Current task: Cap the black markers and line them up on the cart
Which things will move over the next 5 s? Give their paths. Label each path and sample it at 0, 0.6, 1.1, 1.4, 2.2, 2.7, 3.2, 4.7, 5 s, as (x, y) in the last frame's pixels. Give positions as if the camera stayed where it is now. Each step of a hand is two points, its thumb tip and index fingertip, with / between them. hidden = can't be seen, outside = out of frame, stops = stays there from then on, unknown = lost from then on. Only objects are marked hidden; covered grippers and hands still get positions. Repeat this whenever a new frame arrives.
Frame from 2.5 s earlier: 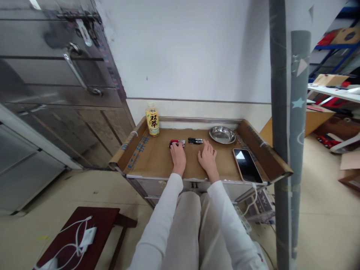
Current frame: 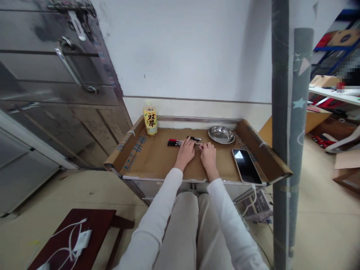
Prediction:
black marker: (195, 144) (195, 146) (186, 145) (177, 147) stops
left hand: (193, 148)/(197, 143) (193, 147)/(194, 146) (189, 147)/(190, 145) (181, 147)/(181, 145) (180, 148)/(181, 145) (179, 149)/(180, 145) (178, 149)/(179, 146) (186, 147)/(188, 142) (189, 143)/(190, 141)
right hand: (202, 148)/(201, 147) (204, 146)/(202, 146) (193, 153)/(193, 139) (195, 152)/(197, 138) (198, 151)/(196, 149) (198, 151)/(196, 149) (198, 151)/(196, 149) (199, 147)/(197, 142) (200, 146)/(198, 140)

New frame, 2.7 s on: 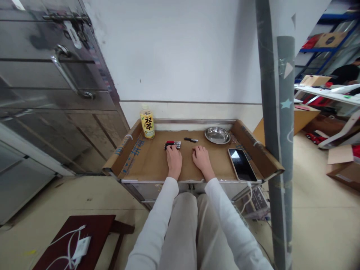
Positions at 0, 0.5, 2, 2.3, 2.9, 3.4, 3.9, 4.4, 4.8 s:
left hand: (177, 151)/(177, 147) (175, 151)/(177, 148) (183, 148)/(185, 144) (186, 145)/(187, 142) (188, 145)/(188, 145) (189, 146)/(190, 145) (188, 145)/(191, 140) (194, 147)/(195, 143) (189, 149)/(191, 147)
right hand: (195, 152)/(193, 150) (195, 152)/(193, 150) (196, 148)/(194, 143) (197, 147)/(195, 142) (196, 146)/(196, 146) (194, 147)/(193, 146) (195, 147)/(193, 148) (197, 145)/(196, 142) (198, 146)/(196, 145)

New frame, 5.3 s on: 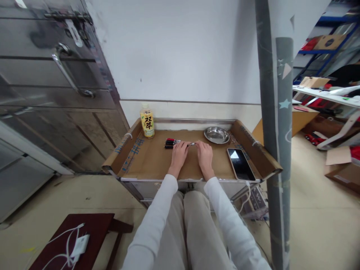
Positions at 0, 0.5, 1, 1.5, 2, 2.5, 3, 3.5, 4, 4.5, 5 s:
black marker: (188, 144) (173, 147) (173, 149) (171, 149) (171, 149) (171, 149) (173, 149) (185, 152) (190, 143) (189, 142) (193, 144)
left hand: (188, 147)/(190, 144) (178, 148)/(178, 145) (174, 150)/(177, 148) (183, 152)/(186, 151) (185, 154)/(189, 154) (185, 155)/(189, 155) (176, 152)/(178, 147) (187, 153)/(187, 151) (190, 140)/(190, 135) (183, 135)/(183, 132) (187, 142)/(188, 141)
right hand: (196, 146)/(194, 143) (193, 150)/(194, 137) (194, 151)/(192, 145) (193, 152)/(190, 149) (194, 152)/(190, 150) (194, 152)/(190, 150) (194, 153)/(189, 150) (192, 147)/(189, 149) (192, 144)/(190, 144) (192, 145)/(191, 142) (197, 144)/(195, 142)

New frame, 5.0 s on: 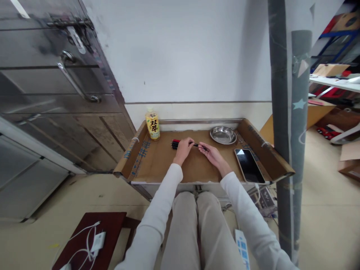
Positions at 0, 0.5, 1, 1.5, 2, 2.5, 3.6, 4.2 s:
black marker: (175, 149) (175, 149) (175, 149) (175, 149) (175, 149) (180, 146) (194, 147) (193, 145)
left hand: (193, 144)/(194, 143) (202, 150)/(202, 149) (200, 152)/(202, 152) (193, 150)/(195, 149) (194, 147)/(194, 145) (186, 147)/(185, 143) (196, 145)/(195, 140) (186, 141)/(184, 140)
right hand: (204, 145)/(201, 143) (207, 143)/(202, 141) (202, 144)/(199, 141) (200, 152)/(194, 146) (203, 149)/(201, 149) (199, 148)/(197, 148) (196, 148)/(196, 147) (202, 147)/(201, 145)

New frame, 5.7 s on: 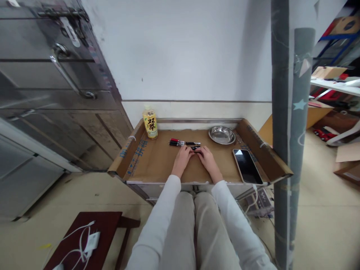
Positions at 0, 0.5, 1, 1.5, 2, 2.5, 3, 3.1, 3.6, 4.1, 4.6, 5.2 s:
black marker: (177, 145) (177, 145) (177, 145) (176, 149) (193, 147) (193, 148) (196, 153) (196, 154) (192, 154) (191, 152) (195, 150) (195, 149)
left hand: (193, 153)/(193, 153) (189, 150)/(191, 151) (179, 149)/(182, 144) (179, 151)/(177, 150) (193, 147)/(191, 141) (193, 145)/(192, 141) (199, 147)/(201, 142) (198, 146)/(200, 142) (191, 151)/(188, 151) (189, 152)/(193, 151) (188, 152)/(193, 150) (192, 152)/(192, 151)
right hand: (199, 153)/(194, 151) (199, 152)/(196, 150) (197, 155)/(192, 151) (197, 152)/(192, 148) (195, 147)/(194, 146) (196, 149)/(196, 147) (195, 150)/(195, 149) (195, 150)/(196, 149) (206, 148)/(206, 145) (193, 156)/(190, 146) (201, 153)/(198, 152) (199, 152)/(197, 151)

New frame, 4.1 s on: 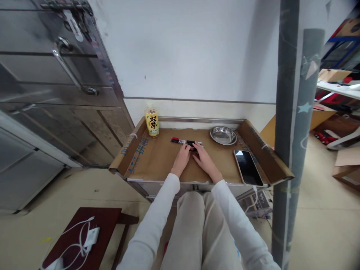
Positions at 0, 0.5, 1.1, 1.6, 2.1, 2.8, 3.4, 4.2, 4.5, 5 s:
black marker: (178, 142) (178, 142) (178, 142) (178, 142) (178, 142) (179, 143) (184, 144) (193, 147) stops
left hand: (190, 152)/(193, 150) (189, 151)/(194, 149) (192, 151)/(193, 151) (191, 150)/(191, 150) (183, 148)/(185, 145) (180, 148)/(181, 139) (180, 147)/(181, 141) (194, 148)/(194, 141) (196, 148)/(193, 144) (189, 144)/(189, 140)
right hand: (194, 155)/(191, 146) (202, 153)/(199, 152) (200, 152)/(197, 151) (203, 152)/(200, 152) (202, 154)/(197, 152) (199, 153)/(195, 150) (195, 153)/(190, 150) (199, 145)/(199, 146) (201, 145)/(199, 146) (199, 149)/(199, 147)

